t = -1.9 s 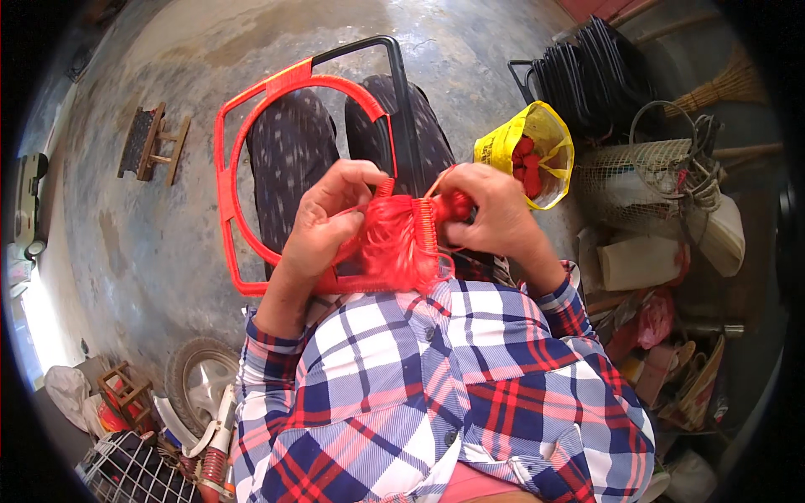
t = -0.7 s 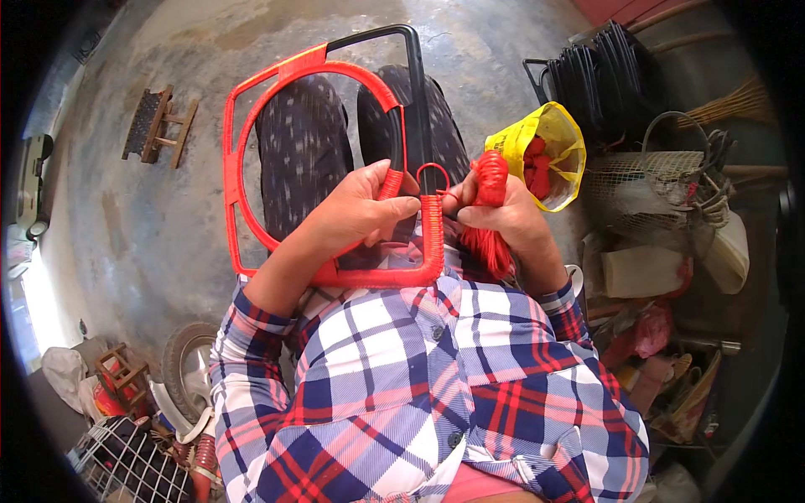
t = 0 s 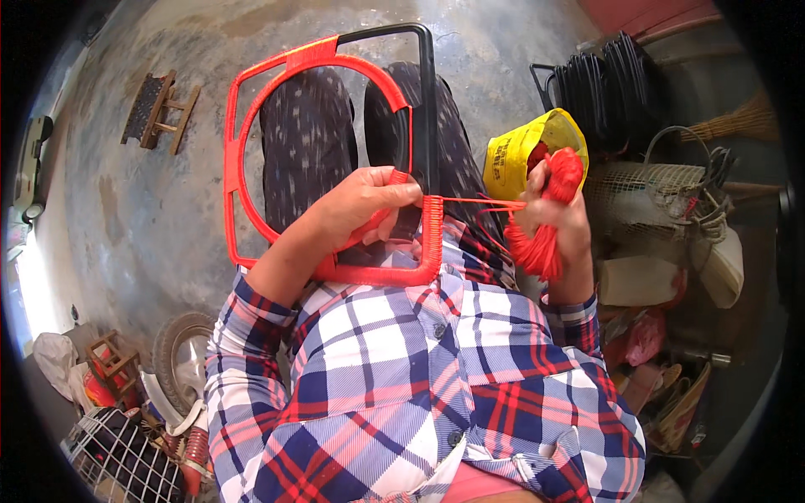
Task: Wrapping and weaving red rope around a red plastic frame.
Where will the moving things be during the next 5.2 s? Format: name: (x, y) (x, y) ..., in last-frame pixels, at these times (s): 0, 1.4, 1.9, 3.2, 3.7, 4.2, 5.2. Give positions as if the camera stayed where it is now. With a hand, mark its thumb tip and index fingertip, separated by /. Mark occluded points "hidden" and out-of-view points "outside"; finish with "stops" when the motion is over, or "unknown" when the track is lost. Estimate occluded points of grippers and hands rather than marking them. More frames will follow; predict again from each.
red rope bundle: (547, 211) (422, 214) (416, 194) (507, 215) (507, 217) (583, 206) (382, 163)
left hand: (414, 187)/(416, 200) (393, 221)/(380, 196) (407, 232)/(375, 163) (412, 178)/(419, 180) (422, 176)/(428, 182) (402, 164)/(413, 178) (362, 150)/(393, 159)
right hand: (540, 204)/(546, 180) (496, 154)/(531, 99) (421, 204)/(416, 164) (499, 211)/(485, 181) (483, 212)/(484, 198) (609, 178)/(600, 179) (451, 185)/(444, 165)

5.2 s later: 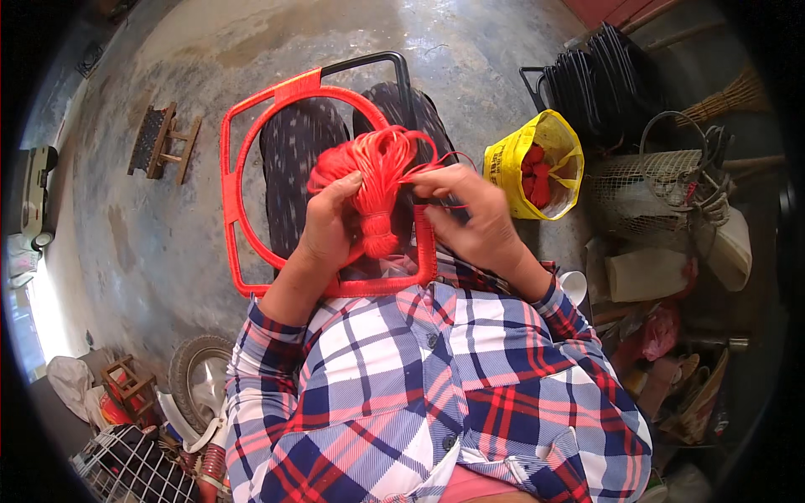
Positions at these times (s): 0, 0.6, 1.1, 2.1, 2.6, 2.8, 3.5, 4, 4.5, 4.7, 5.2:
red rope bundle: (371, 182) (392, 239) (428, 218) (523, 133) (540, 208) (477, 215) (627, 208) (613, 226) (555, 225) (449, 271) (418, 223)
left hand: (351, 172)/(381, 178) (391, 227)/(392, 209) (351, 197)/(371, 160) (371, 196)/(381, 165) (404, 204)/(410, 194) (407, 196)/(409, 199) (387, 183)/(402, 196) (379, 177)/(399, 192) (366, 181)/(385, 187) (364, 181)/(384, 186) (369, 192)/(373, 174)
right hand: (437, 198)/(427, 179) (414, 242)/(400, 218) (472, 213)/(471, 191) (589, 155)/(584, 117) (544, 178)/(536, 158) (457, 209)/(457, 185) (645, 177)/(640, 171) (637, 225)/(636, 216) (565, 236)/(561, 199) (465, 283)/(453, 254) (435, 238)/(437, 150)

